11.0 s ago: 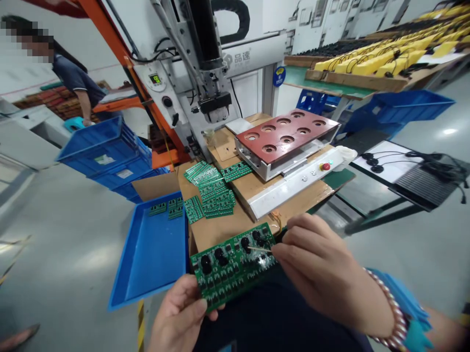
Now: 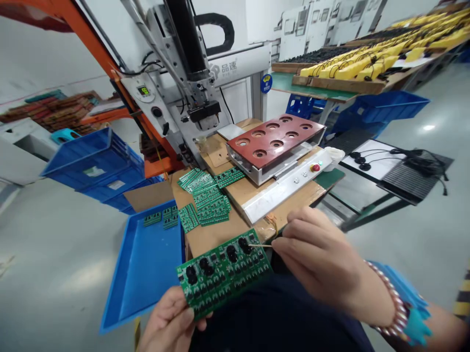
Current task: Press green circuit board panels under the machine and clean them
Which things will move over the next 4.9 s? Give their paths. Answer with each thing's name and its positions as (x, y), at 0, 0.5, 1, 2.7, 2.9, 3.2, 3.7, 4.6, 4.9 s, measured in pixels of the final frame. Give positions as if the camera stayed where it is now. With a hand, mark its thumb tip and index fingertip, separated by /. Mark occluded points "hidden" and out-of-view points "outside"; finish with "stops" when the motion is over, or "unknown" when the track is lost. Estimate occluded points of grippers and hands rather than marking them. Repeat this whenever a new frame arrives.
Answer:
thin wooden stick: (261, 245) (259, 240) (260, 244) hidden hidden hidden (190, 216) (271, 193) (270, 198)

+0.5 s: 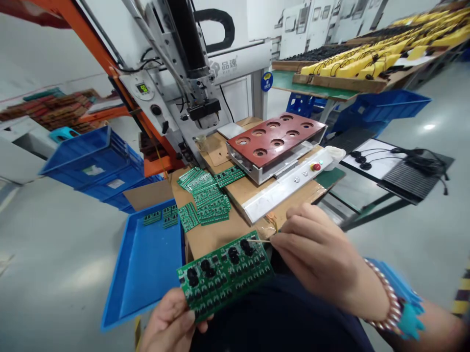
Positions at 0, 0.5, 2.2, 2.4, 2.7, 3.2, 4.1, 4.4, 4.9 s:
green circuit board panel with black blobs: (229, 176) (229, 176) (229, 176) (229, 176) (229, 176) (229, 176) (229, 176) (229, 177) (203, 213)
thin wooden stick: (260, 241) (261, 244) hidden hidden hidden (190, 216) (272, 192) (271, 197) (261, 221)

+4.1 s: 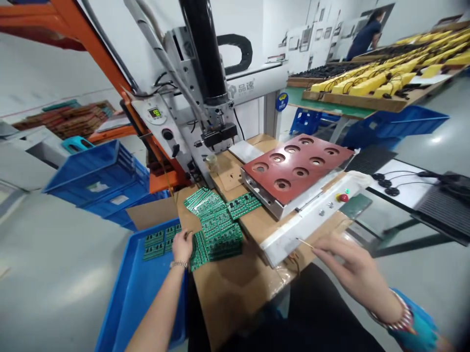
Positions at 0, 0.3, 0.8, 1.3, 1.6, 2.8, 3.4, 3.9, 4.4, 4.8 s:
green circuit board panel with black blobs: (243, 205) (243, 205) (218, 264) outside outside outside outside outside outside outside
thin wooden stick: (305, 242) (306, 251) (301, 297) outside outside outside outside outside outside outside
right hand: (319, 253)/(313, 253) (320, 260)/(314, 260) (326, 311)/(315, 306) outside outside outside outside outside outside outside

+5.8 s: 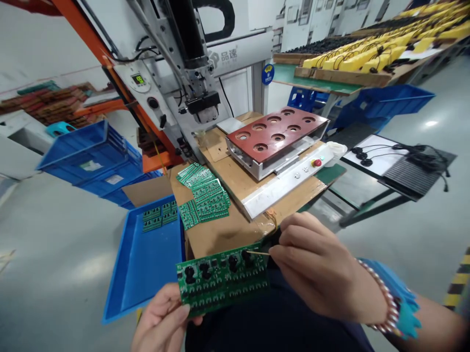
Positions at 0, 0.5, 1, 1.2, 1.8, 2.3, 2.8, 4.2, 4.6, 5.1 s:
thin wooden stick: (258, 253) (260, 250) (260, 249) (260, 251) (260, 253) (257, 256) (252, 256) (251, 260) (252, 265) (250, 266)
right hand: (284, 258)/(270, 262) (285, 258)/(272, 262) (283, 257)/(270, 260) (284, 258)/(273, 264) (284, 260)/(274, 266) (281, 261)/(269, 266) (276, 263)/(266, 266) (276, 267)/(267, 271) (276, 270)/(274, 280) (275, 270)/(274, 282)

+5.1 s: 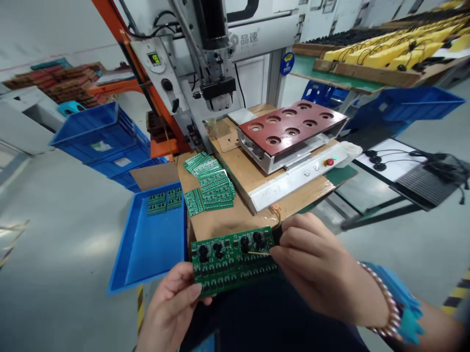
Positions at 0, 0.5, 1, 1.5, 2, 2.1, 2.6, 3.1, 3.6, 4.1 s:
thin wooden stick: (259, 253) (262, 248) (261, 252) (262, 247) (261, 247) (261, 248) (261, 243) (265, 241) (264, 248) (263, 251)
right hand: (285, 259)/(284, 271) (286, 255)/(275, 259) (286, 258)/(276, 262) (286, 256)/(275, 256) (283, 255)/(272, 256) (283, 255)/(272, 256) (282, 251)/(271, 252) (288, 250)/(277, 251) (288, 256)/(277, 260) (287, 257)/(279, 265)

